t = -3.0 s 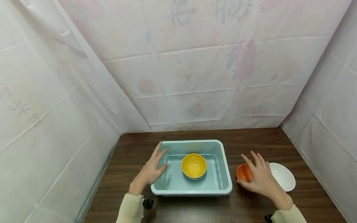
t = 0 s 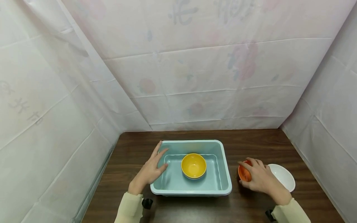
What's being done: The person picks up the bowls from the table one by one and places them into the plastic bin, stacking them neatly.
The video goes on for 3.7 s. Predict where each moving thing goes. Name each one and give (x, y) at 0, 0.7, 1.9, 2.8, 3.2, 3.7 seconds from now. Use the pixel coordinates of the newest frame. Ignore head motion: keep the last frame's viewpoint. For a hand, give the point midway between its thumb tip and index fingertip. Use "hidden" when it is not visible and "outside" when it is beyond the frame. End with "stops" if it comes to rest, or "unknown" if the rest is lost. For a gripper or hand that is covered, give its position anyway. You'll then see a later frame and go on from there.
orange bowl: (249, 172) (249, 166) (245, 154) (233, 147) (227, 146) (218, 145)
right hand: (235, 173) (235, 166) (231, 153) (218, 147) (212, 148) (203, 148)

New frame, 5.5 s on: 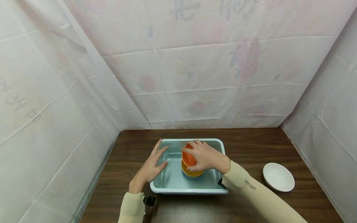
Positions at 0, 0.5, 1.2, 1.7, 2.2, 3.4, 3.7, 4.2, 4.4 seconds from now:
orange bowl: (192, 155) (192, 159) (192, 162) stops
right hand: (179, 160) (179, 164) (179, 167) (179, 168) (179, 169) (179, 162) (181, 158) (190, 149) (199, 146)

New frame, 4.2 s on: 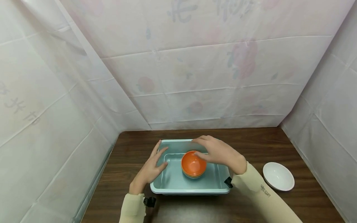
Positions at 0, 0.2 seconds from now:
right hand: (189, 149) (198, 146)

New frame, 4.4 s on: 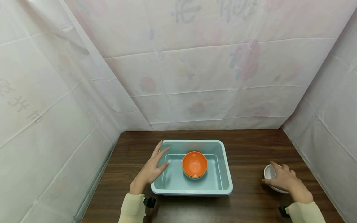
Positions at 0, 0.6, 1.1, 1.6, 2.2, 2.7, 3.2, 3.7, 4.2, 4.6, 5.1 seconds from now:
white bowl: (278, 178) (275, 177) (269, 176) (265, 173) (258, 167) (250, 159) (238, 148) (221, 146) (207, 149) (200, 151) (195, 155)
right hand: (263, 172) (260, 172) (254, 172) (251, 169) (244, 164) (236, 156) (225, 146) (207, 147) (193, 150) (186, 154) (182, 160)

